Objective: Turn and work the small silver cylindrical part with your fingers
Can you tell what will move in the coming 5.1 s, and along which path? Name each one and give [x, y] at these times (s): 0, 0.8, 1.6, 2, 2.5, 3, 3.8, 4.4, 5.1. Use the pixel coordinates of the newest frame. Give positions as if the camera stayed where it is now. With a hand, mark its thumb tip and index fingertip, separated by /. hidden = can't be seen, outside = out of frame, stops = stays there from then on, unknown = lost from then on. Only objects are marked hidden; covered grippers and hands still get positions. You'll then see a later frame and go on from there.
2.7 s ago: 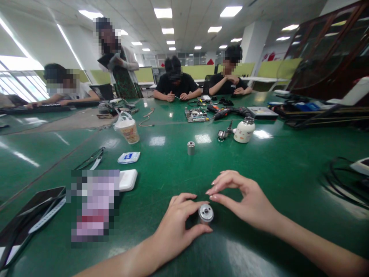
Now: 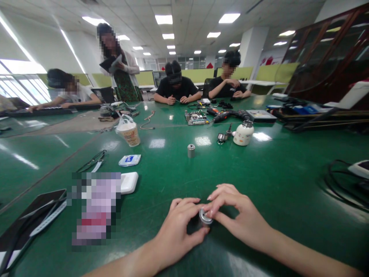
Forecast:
right hand: [208, 211]/[210, 217] [219, 182]/[224, 180] [208, 211]/[211, 213] [206, 217]/[209, 205] [205, 213]/[210, 210] [221, 180]/[226, 178] [205, 214]/[209, 213] [208, 215]/[206, 209] [215, 217]/[207, 209]

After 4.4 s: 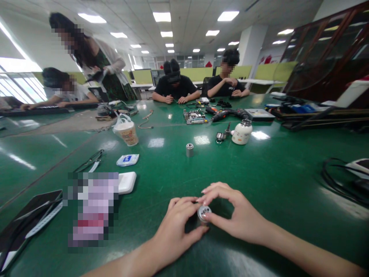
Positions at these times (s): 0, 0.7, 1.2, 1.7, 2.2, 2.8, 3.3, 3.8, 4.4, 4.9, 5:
right hand: [206, 214]/[204, 208] [213, 216]/[205, 208] [205, 211]/[205, 209] [219, 180]/[220, 176] [210, 198]/[213, 196] [205, 215]/[210, 201] [206, 205]/[211, 205] [219, 178]/[224, 177] [202, 213]/[210, 212] [209, 212]/[207, 212] [207, 211]/[208, 214]

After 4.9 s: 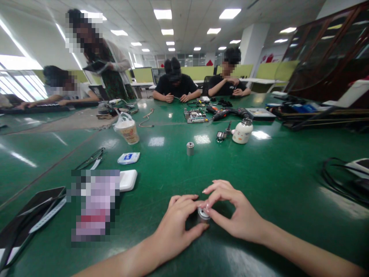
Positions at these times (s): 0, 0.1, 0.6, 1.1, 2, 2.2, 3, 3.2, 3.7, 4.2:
right hand: [209, 209]/[207, 210] [207, 209]/[208, 211] [219, 176]/[224, 177] [207, 205]/[211, 207] [206, 211]/[205, 208] [205, 208]/[208, 210] [221, 179]/[221, 176] [218, 179]/[220, 178] [202, 210]/[206, 210] [207, 210]/[206, 209]

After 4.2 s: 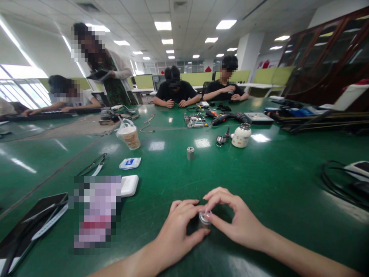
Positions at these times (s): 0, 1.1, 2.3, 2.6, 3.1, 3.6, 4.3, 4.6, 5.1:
right hand: [208, 215]/[207, 214] [206, 215]/[211, 214] [216, 186]/[218, 183] [206, 214]/[208, 215] [208, 210]/[206, 204] [218, 185]/[216, 182] [225, 177]/[226, 184] [218, 183]/[217, 184] [204, 212]/[203, 214]

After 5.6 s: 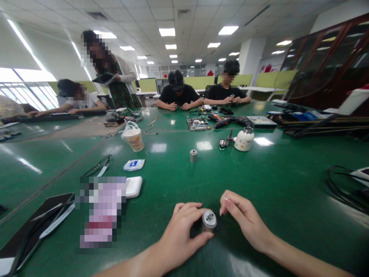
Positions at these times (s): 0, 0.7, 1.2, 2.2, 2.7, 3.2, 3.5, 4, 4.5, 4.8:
small silver cylindrical motor: [209, 222] [209, 222] [209, 223] [212, 220] [216, 235] [216, 233] [218, 242] [212, 233] [211, 236] [212, 238]
left hand: [212, 238]/[214, 219] [211, 236]/[213, 215] [211, 237]/[212, 216] [214, 228]/[211, 214] [213, 236]/[210, 218] unknown
right hand: [223, 199]/[221, 215] [223, 186]/[223, 184] [212, 215]/[208, 215] [204, 225]/[204, 212] [208, 246]/[206, 231] [207, 246]/[203, 229] [207, 244]/[205, 228] [208, 244]/[206, 228] [209, 249]/[207, 232] [210, 245]/[207, 230]

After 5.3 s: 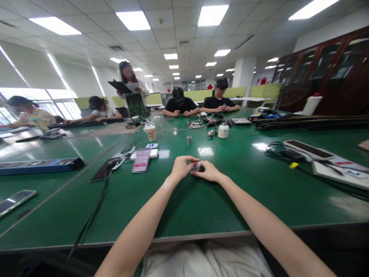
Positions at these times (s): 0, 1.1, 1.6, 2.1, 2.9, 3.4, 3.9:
small silver cylindrical motor: [197, 167] [195, 167] [196, 168] [195, 169] [196, 169] [198, 175] [199, 178]
right hand: [195, 170]/[195, 166] [195, 170]/[195, 166] [195, 170]/[195, 166] [191, 174]/[197, 173] [191, 176]/[196, 173] [193, 185]/[196, 180] [201, 188]/[194, 177]

